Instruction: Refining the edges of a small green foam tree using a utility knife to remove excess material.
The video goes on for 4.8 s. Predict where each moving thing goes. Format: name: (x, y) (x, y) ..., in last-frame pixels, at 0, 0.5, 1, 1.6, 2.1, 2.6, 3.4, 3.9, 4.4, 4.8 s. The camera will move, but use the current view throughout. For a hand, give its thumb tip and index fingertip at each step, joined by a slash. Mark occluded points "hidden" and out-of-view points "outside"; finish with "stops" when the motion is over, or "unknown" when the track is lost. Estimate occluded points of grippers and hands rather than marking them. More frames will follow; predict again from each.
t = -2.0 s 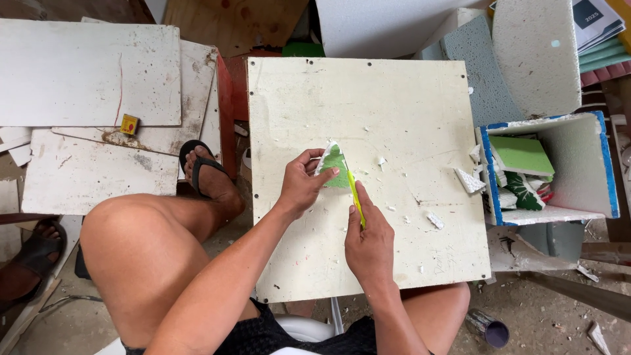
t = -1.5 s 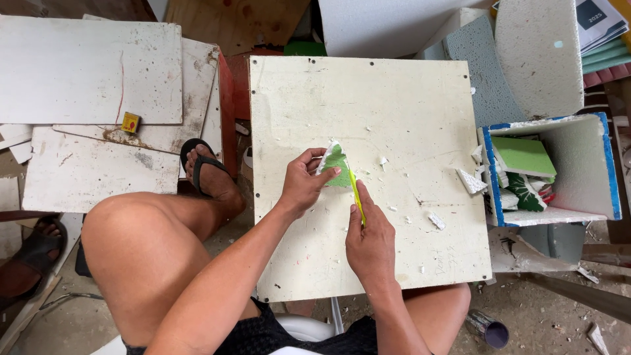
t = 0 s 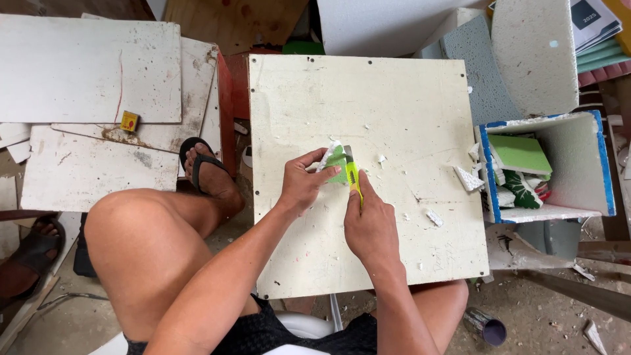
small green foam tree: (335, 164) (336, 165) (344, 177) (361, 159) (373, 160) (379, 154) (357, 147) (351, 150) stops
yellow utility knife: (353, 177) (352, 177) (401, 194) (384, 193) (430, 179) (425, 187) (380, 176) (384, 181) (414, 166) (371, 179)
left hand: (342, 169)/(331, 150) (342, 170)/(332, 151) (350, 174)/(344, 153) (366, 158)/(356, 142) (343, 125)/(345, 128) (378, 178)/(373, 156) (351, 148)/(352, 144) (349, 149)/(347, 135) (354, 145)/(353, 138) (354, 149)/(355, 140)
right hand: (355, 197)/(360, 177) (356, 191)/(361, 174) (390, 198)/(394, 194) (374, 187)/(370, 192) (398, 168)/(407, 185) (402, 171)/(406, 191) (377, 195)/(383, 175) (397, 191)/(386, 176) (423, 178)/(429, 151) (375, 190)/(380, 162)

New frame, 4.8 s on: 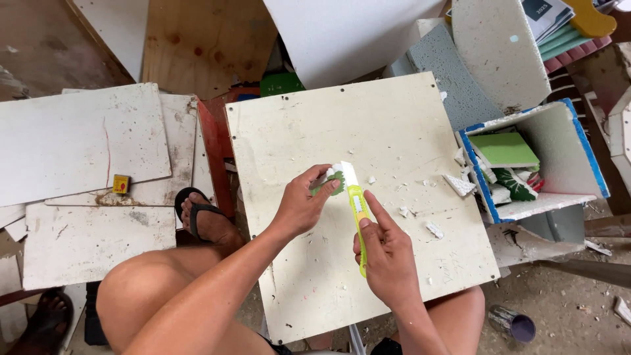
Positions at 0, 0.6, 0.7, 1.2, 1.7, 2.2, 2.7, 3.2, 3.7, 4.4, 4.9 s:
small green foam tree: (333, 180) (332, 182) (332, 182) (333, 182) (332, 185) (336, 187) (338, 186) (338, 186) (337, 186) (349, 205) (356, 207)
yellow utility knife: (359, 210) (358, 209) (358, 209) (361, 210) (360, 209) (361, 209) (360, 211) (359, 208) (355, 208) (379, 198) (383, 198)
left hand: (338, 182)/(338, 171) (341, 183)/(341, 172) (341, 183)/(341, 172) (341, 184)/(343, 175) (340, 186)/(339, 187) (341, 190)/(339, 191) (339, 190)/(336, 188) (339, 190)/(332, 190) (339, 191)/(330, 191) (339, 175)/(340, 171) (362, 200)/(355, 186)
right hand: (364, 221)/(365, 191) (363, 218)/(361, 189) (364, 217)/(362, 189) (365, 218)/(364, 191) (366, 218)/(365, 190) (366, 218)/(366, 190) (366, 220)/(365, 193) (363, 221)/(362, 194) (359, 225)/(357, 194) (365, 210)/(376, 199) (371, 212)/(383, 200)

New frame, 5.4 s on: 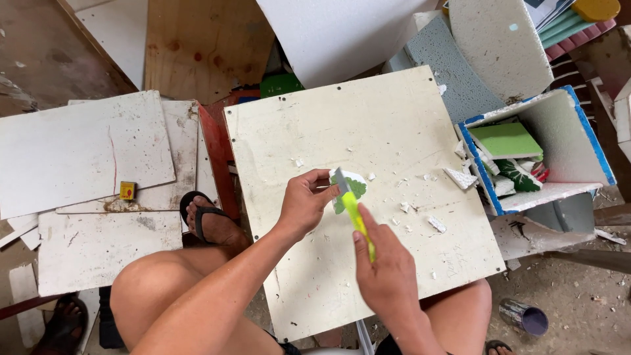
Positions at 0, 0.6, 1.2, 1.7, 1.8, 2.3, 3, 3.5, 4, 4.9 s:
small green foam tree: (348, 188) (348, 185) (348, 182) (343, 177) (343, 177) (330, 175) stops
yellow utility knife: (353, 212) (363, 214) (370, 214) (374, 208) (371, 209) (366, 210) stops
left hand: (345, 186)/(342, 176) (345, 185)/(338, 180) (344, 182)/(335, 175) (333, 169)/(328, 164) (334, 170)/(328, 165) (338, 175)/(328, 170) (340, 179)/(333, 166) (342, 180)/(334, 167) (343, 182)/(335, 170) (345, 181)/(338, 171)
right hand: (357, 236)/(362, 204) (371, 227)/(369, 204) (370, 225)/(377, 193) (376, 219)/(383, 188) (373, 218)/(381, 187) (368, 218)/(373, 187) (366, 218)/(367, 189) (365, 218)/(366, 190) (367, 216)/(367, 188) (367, 223)/(369, 194)

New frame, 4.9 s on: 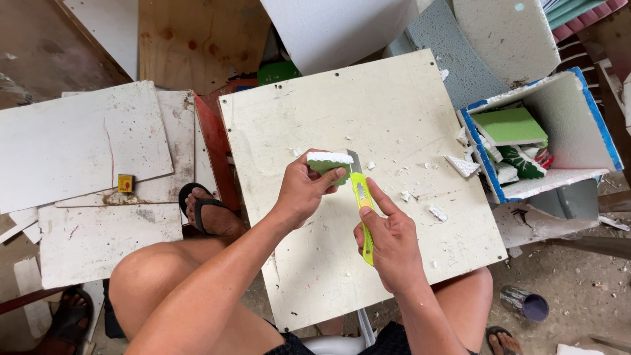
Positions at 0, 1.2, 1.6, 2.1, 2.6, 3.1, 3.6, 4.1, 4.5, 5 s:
yellow utility knife: (363, 200) (363, 199) (361, 198) (379, 208) (349, 189) (347, 188) (346, 185) (345, 180) (359, 180) (383, 201)
left hand: (344, 169)/(337, 160) (347, 173)/(339, 165) (345, 173)/(338, 165) (333, 163)/(323, 161) (336, 165)/(326, 160) (337, 165)/(327, 159) (337, 166)/(328, 159) (337, 166)/(330, 156) stops
right hand: (366, 212)/(368, 182) (365, 209)/(366, 179) (364, 209)/(364, 179) (380, 220)/(374, 193) (355, 218)/(353, 182) (351, 220)/(351, 183) (351, 216)/(350, 178) (354, 206)/(350, 175) (363, 203)/(364, 169) (388, 201)/(381, 184)

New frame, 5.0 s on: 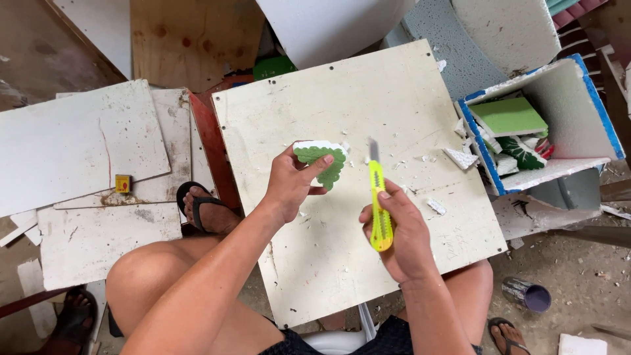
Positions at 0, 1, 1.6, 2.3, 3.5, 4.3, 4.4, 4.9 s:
yellow utility knife: (379, 196) (353, 202) (353, 199) (355, 198) (347, 199) (347, 198) (347, 198) (348, 192)
left hand: (331, 157)/(321, 149) (338, 159)/(329, 147) (339, 162)/(329, 151) (341, 167)/(332, 158) (336, 164)/(327, 152) stops
right hand: (384, 196)/(376, 179) (355, 200)/(351, 173) (354, 198)/(352, 171) (356, 199)/(355, 170) (345, 218)/(345, 178) (346, 214)/(346, 175) (345, 214)/(344, 174) (349, 206)/(346, 172)

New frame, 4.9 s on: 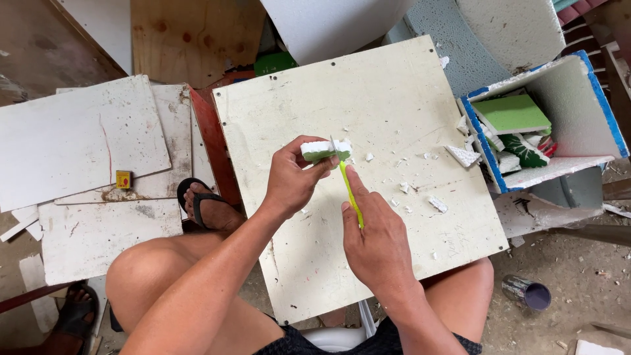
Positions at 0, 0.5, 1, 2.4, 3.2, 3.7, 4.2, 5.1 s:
yellow utility knife: (350, 188) (386, 182) (362, 189) (372, 186) (351, 194) (351, 193) stops
right hand: (351, 203)/(348, 168) (391, 189)/(393, 156) (366, 196)/(367, 164) (375, 196)/(379, 161) (356, 202)/(353, 168) (354, 201)/(353, 167) (357, 200)/(355, 166) (353, 197)/(352, 162)

